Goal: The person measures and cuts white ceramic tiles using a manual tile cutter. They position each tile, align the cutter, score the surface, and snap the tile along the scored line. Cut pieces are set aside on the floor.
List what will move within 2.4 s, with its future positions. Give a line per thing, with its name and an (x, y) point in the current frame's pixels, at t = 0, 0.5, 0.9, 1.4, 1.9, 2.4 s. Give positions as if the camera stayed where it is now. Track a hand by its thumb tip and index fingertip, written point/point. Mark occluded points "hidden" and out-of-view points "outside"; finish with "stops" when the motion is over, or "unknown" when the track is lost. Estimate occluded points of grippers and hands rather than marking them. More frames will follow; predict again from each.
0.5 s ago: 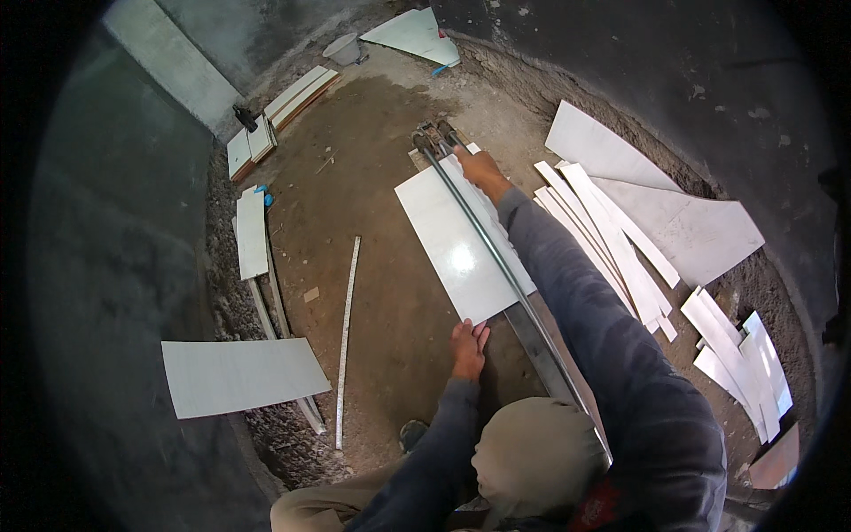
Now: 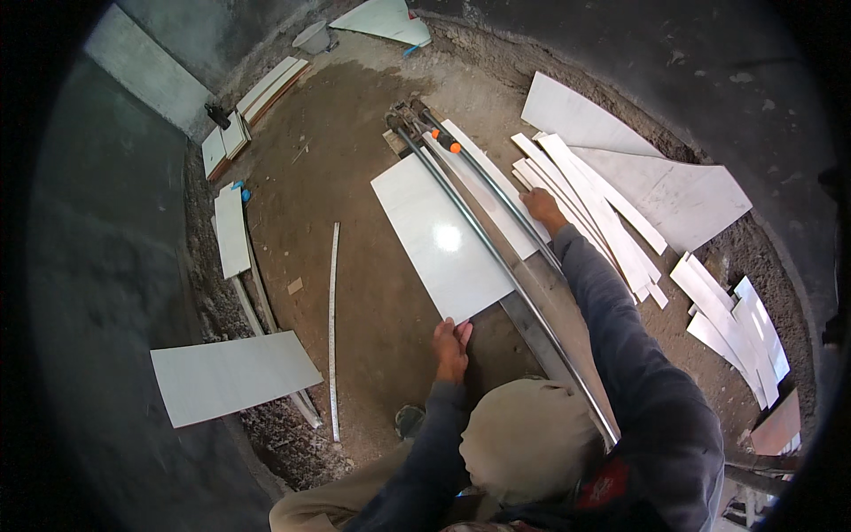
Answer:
large white ceramic tile: (440, 239) (440, 238) (438, 237) (428, 241) (423, 248) (373, 255)
narrow white tile strip: (489, 186) (519, 197) (583, 207) stops
left hand: (448, 320)/(451, 317) (446, 315)/(450, 315) (447, 313)/(449, 311) (422, 317)/(428, 314) (411, 318)/(419, 313) (264, 390)/(267, 411)
right hand: (518, 193)/(531, 198) (553, 200)/(561, 213) (617, 214)/(620, 224) (485, 280)/(490, 257) (453, 246)/(465, 242) (408, 258)/(414, 249)

